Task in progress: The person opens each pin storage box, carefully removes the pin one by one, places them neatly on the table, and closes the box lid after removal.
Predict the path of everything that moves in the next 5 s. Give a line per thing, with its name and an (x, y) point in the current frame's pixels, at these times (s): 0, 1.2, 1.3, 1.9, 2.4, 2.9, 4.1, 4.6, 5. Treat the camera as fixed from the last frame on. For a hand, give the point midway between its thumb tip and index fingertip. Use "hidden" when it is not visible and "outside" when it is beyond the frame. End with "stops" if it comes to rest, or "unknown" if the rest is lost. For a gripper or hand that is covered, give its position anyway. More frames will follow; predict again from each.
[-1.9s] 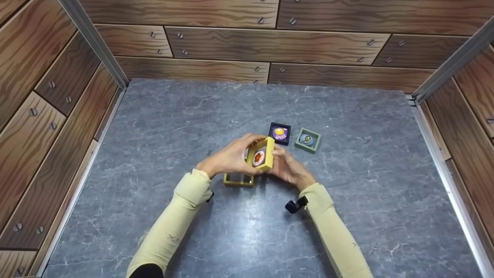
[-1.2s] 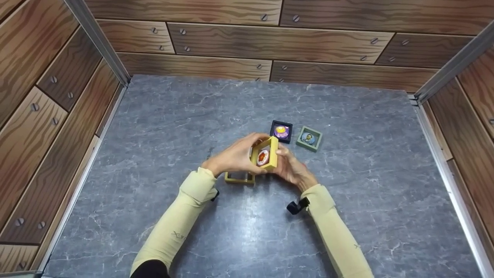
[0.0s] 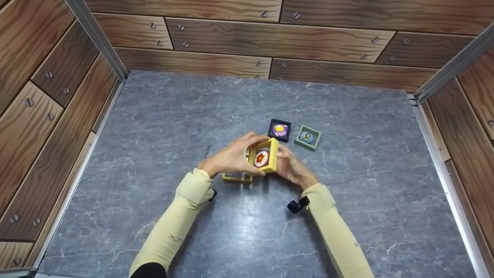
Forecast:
yellow square pin box: (262, 156) (250, 166) (248, 168) (240, 181) (236, 191) (233, 195) (230, 197) (230, 197) (226, 196)
white pin with red flower: (262, 158) (245, 167) (243, 170) (235, 182) (233, 191) (233, 195) stops
left hand: (273, 160) (258, 167) (256, 169) (246, 180) (241, 186) (230, 190) (224, 195) stops
right hand: (276, 152) (271, 163) (270, 166) (263, 181) (257, 195) (254, 201) (253, 201) (243, 199) (233, 203)

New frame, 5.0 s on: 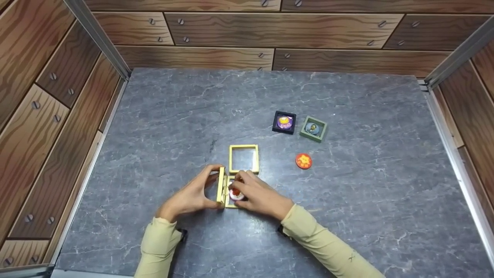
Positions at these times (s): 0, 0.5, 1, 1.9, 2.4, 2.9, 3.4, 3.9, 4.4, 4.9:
white pin with red flower: (236, 192) (239, 192) (241, 193) (273, 184) (295, 188) (305, 191) stops
right hand: (240, 197) (242, 196) (242, 197) (273, 188) (295, 190) (304, 194) (307, 194) (306, 193) (305, 190) (307, 187)

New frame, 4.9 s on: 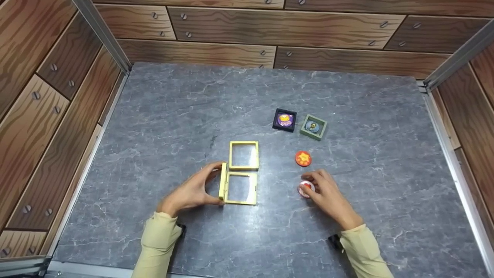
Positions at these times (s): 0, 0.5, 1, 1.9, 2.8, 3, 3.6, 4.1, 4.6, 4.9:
left hand: (233, 186) (235, 187) (236, 186) (237, 187) (239, 187) (239, 188) (242, 189) stops
right hand: (306, 185) (304, 181) (282, 181) (245, 176) (243, 174) (245, 174) (256, 178) (261, 183) stops

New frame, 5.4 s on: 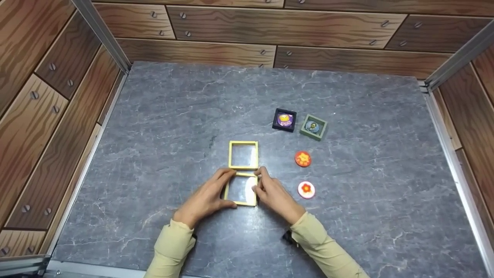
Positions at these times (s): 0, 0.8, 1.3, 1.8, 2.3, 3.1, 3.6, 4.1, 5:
left hand: (244, 190) (247, 190) (248, 182) (260, 166) (271, 154) (286, 141) (296, 130) (295, 124) (297, 120)
right hand: (260, 183) (259, 183) (260, 181) (268, 185) (274, 182) (289, 173) (297, 168) (304, 159) (312, 151)

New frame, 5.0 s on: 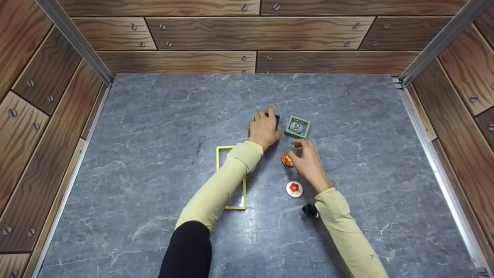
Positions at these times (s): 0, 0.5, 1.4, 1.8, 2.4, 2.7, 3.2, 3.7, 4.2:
black square pin box: (275, 121) (275, 122) (273, 127) (276, 136) (274, 141) (273, 142) (269, 145) stops
left hand: (282, 122) (280, 122) (278, 127) (279, 133) (279, 141) (277, 145) stops
right hand: (297, 151) (295, 149) (290, 142) (289, 139) (286, 141) (285, 144) (282, 147) (282, 147) (282, 143)

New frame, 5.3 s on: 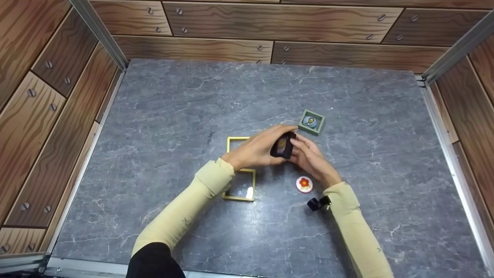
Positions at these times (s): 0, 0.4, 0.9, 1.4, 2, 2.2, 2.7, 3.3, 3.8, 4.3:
black square pin box: (283, 146) (283, 147) (286, 148) (284, 148) (278, 148) (276, 149) stops
purple and yellow pin: (282, 145) (281, 148) (284, 149) (281, 149) (276, 149) stops
left hand: (298, 148) (297, 149) (301, 152) (294, 150) (289, 150) (286, 148) (282, 147) (275, 148) stops
right hand: (294, 140) (294, 145) (297, 146) (296, 148) (293, 149) stops

